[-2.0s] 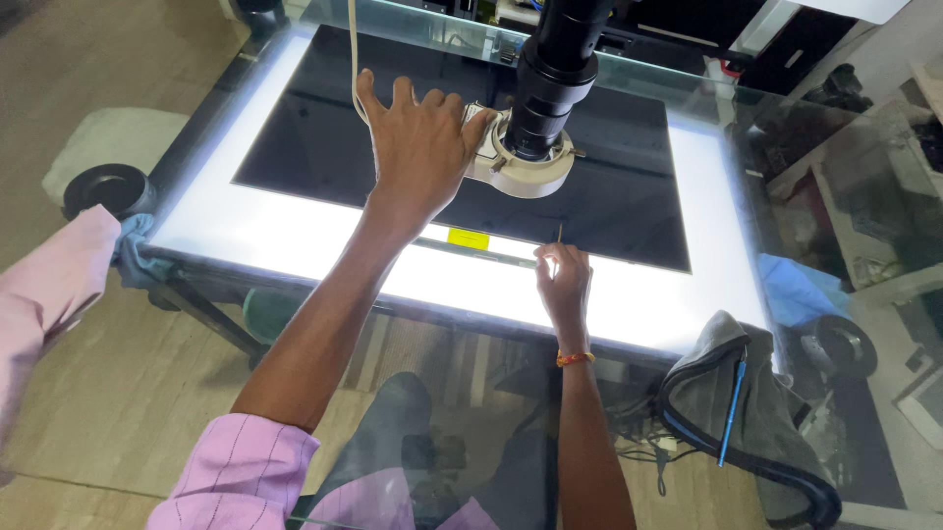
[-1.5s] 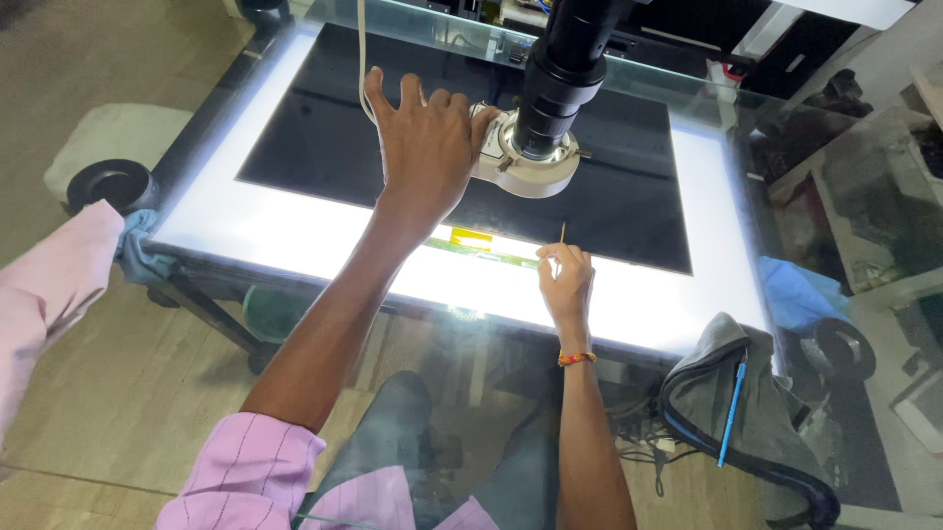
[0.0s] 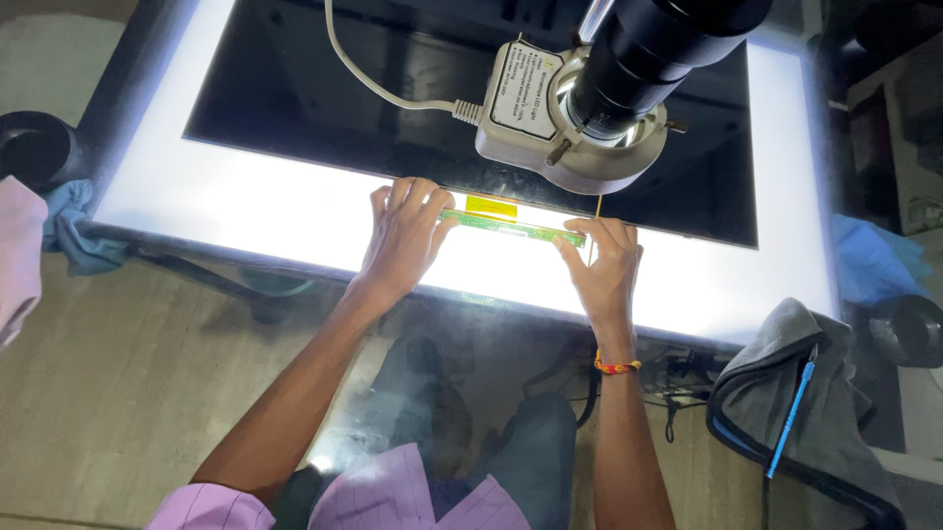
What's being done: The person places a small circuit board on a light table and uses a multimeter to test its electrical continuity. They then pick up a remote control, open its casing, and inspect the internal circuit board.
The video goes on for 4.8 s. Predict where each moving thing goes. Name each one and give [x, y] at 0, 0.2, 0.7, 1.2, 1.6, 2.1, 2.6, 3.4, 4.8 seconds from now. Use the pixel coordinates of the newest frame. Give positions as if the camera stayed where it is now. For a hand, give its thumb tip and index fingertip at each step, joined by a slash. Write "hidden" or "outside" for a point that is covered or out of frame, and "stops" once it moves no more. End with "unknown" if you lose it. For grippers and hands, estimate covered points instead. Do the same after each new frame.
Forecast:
long narrow green circuit board: [505, 227] [506, 231] [516, 249] [520, 258] [521, 253] [521, 250] [524, 255] [523, 247] [525, 242]
thin wooden stick: [595, 224] [597, 232] [612, 257] [619, 271] [619, 266] [619, 262] [625, 268] [625, 260] [627, 251]
left hand: [454, 222]/[448, 205] [454, 227]/[449, 209] [467, 246]/[460, 228] [470, 256]/[464, 239] [470, 254]/[465, 235] [471, 251]/[464, 232] [475, 255]/[469, 235] [475, 248]/[468, 226] [477, 241]/[471, 220]
right hand: [556, 241]/[567, 229] [556, 247]/[569, 235] [571, 265]/[582, 252] [578, 273]/[587, 261] [579, 270]/[588, 259] [578, 268]/[588, 255] [583, 270]/[593, 260] [583, 263]/[593, 253] [585, 255]/[596, 246]

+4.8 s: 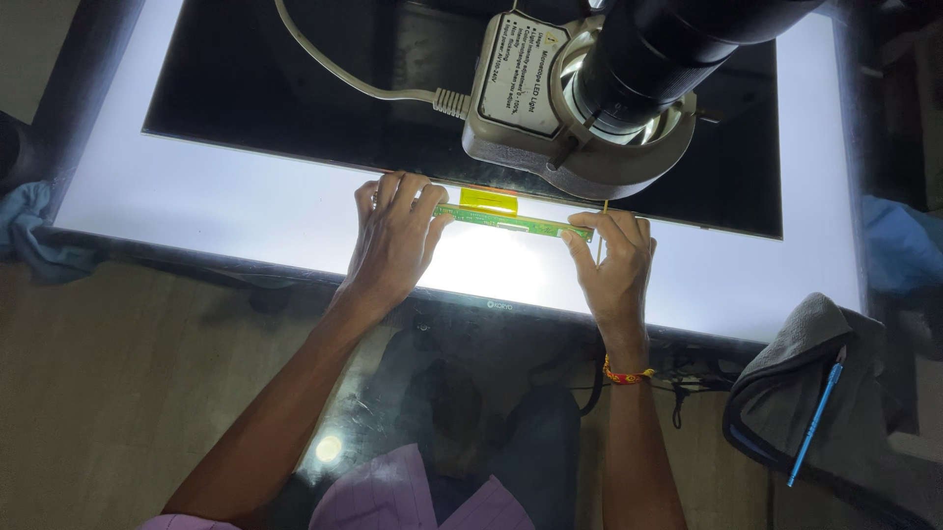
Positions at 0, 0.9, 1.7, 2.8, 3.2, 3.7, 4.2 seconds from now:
long narrow green circuit board: [504, 221] [506, 211] [495, 217] [472, 219] [472, 219] hidden hidden
thin wooden stick: [603, 231] [605, 217] [636, 203] [763, 455] [763, 455] hidden hidden
left hand: [447, 221]/[440, 199] [450, 210]/[443, 187] [448, 210]/[441, 179] [466, 375]/[451, 356] outside outside outside
right hand: [563, 235]/[575, 225] [565, 223]/[577, 213] [591, 208]/[591, 199] [670, 452]/[688, 409] outside outside outside

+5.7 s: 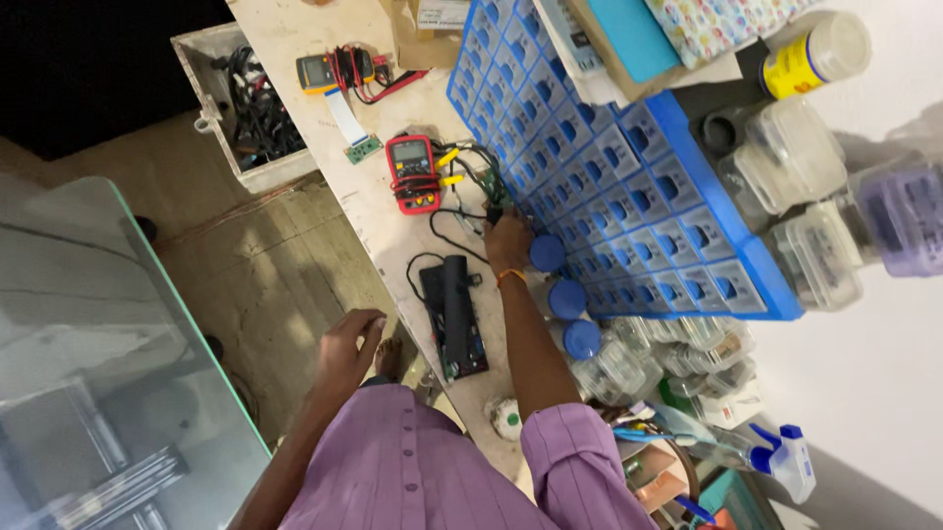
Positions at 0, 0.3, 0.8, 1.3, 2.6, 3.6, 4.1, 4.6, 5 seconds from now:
black cable with blue-tipped ribbon connector: [495, 215] [494, 203] [511, 166] [462, 120] hidden outside outside outside outside
black tester unit with battery pack: [455, 318] [455, 318] [455, 318] [455, 318] [411, 503] outside outside stops
red multimeter with probes: [414, 174] [414, 174] [414, 174] [414, 174] [414, 174] [414, 174] [448, 213] [456, 239] outside
left hand: [382, 324]/[382, 316] [404, 304]/[404, 292] [469, 188]/[465, 152] [446, 162]/[452, 160] [367, 526]/[380, 513] outside outside unknown
right hand: [485, 223]/[506, 214] [486, 203]/[495, 202] [529, 165]/[540, 144] [533, 194]/[537, 177] outside/[437, 490] outside [384, 274]/[426, 238] [438, 270]/[456, 250] outside

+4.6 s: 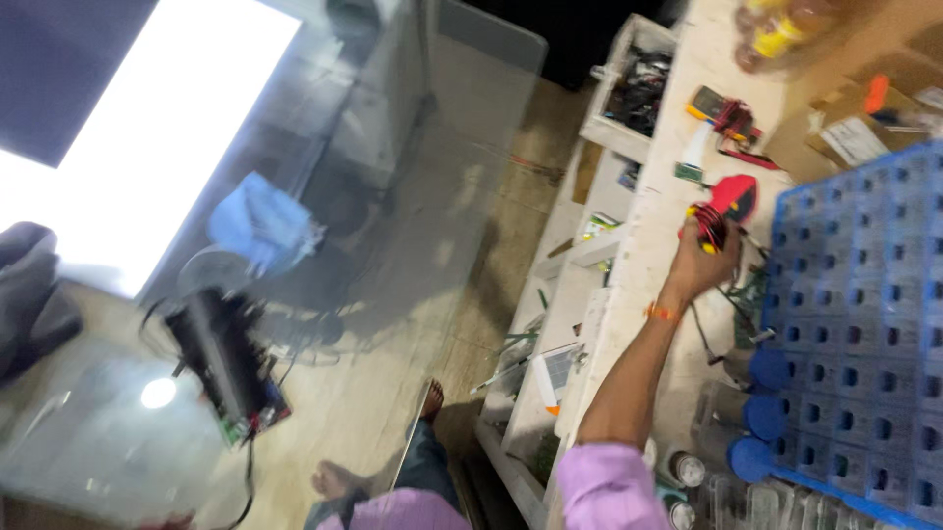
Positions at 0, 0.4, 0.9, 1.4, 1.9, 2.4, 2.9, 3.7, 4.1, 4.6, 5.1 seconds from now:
red multimeter with probes: [723, 212] [459, 330] [297, 383] outside hidden hidden hidden hidden hidden hidden hidden
right hand: [692, 216]/[719, 217] [448, 362]/[476, 332] [321, 389]/[334, 357] outside outside outside outside outside outside outside outside

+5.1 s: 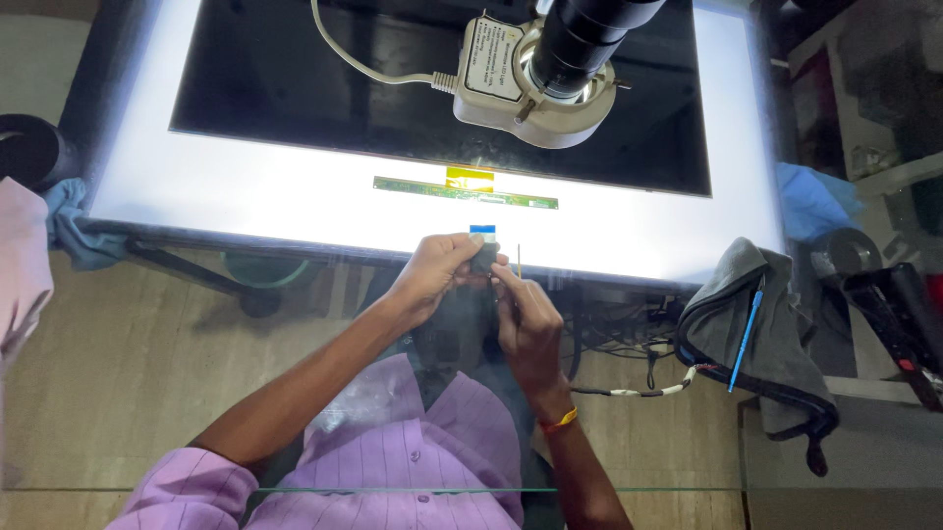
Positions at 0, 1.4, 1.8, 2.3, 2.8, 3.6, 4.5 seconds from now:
long narrow green circuit board: [467, 193] [468, 206] [469, 213] [468, 213] [464, 207] [458, 197] [455, 193]
black cable with blue-tipped ribbon connector: [483, 250] [498, 235] [499, 242] [498, 241] [491, 235] [483, 223] [482, 218]
left hand: [478, 240]/[495, 252] [481, 206]/[490, 205] [480, 211]/[491, 211] [479, 211]/[490, 211] [476, 206]/[486, 207] [470, 199]/[479, 200] [468, 195]/[477, 197]
right hand: [497, 287]/[494, 264] [500, 252]/[501, 244] [502, 257]/[503, 249] [501, 255]/[503, 251] [493, 246]/[496, 252] [481, 237]/[487, 243] [483, 230]/[487, 234]

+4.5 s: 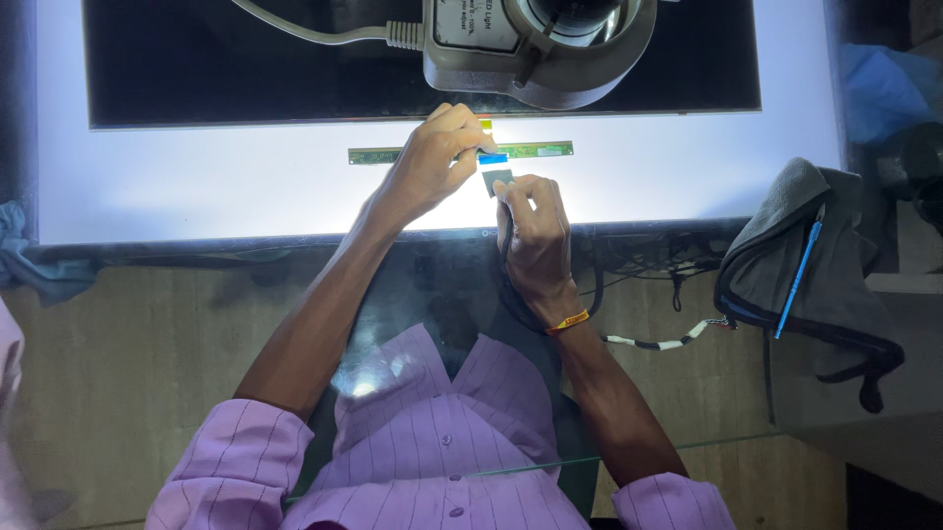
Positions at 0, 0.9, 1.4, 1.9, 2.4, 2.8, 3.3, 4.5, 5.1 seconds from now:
long narrow green circuit board: [461, 152] [460, 150] [461, 149] [457, 149] [454, 148] [455, 146] [443, 137] [410, 154] [410, 154]
black cable with blue-tipped ribbon connector: [497, 177] [495, 175] [497, 175] [491, 175] [488, 173] [487, 172] [476, 166] [449, 184] [449, 184]
left hand: [476, 148]/[487, 148] [470, 147]/[484, 145] [469, 144]/[485, 146] [466, 144]/[480, 143] [462, 142]/[479, 143] [465, 149]/[479, 145] [462, 156]/[470, 151] [481, 309]/[487, 291] [496, 360]/[506, 341]
right hand: [499, 191]/[505, 196] [497, 194]/[493, 179] [498, 193]/[495, 179] [496, 191]/[492, 174] [494, 184]/[489, 170] [490, 185]/[486, 176] [485, 189]/[476, 173] outside outside

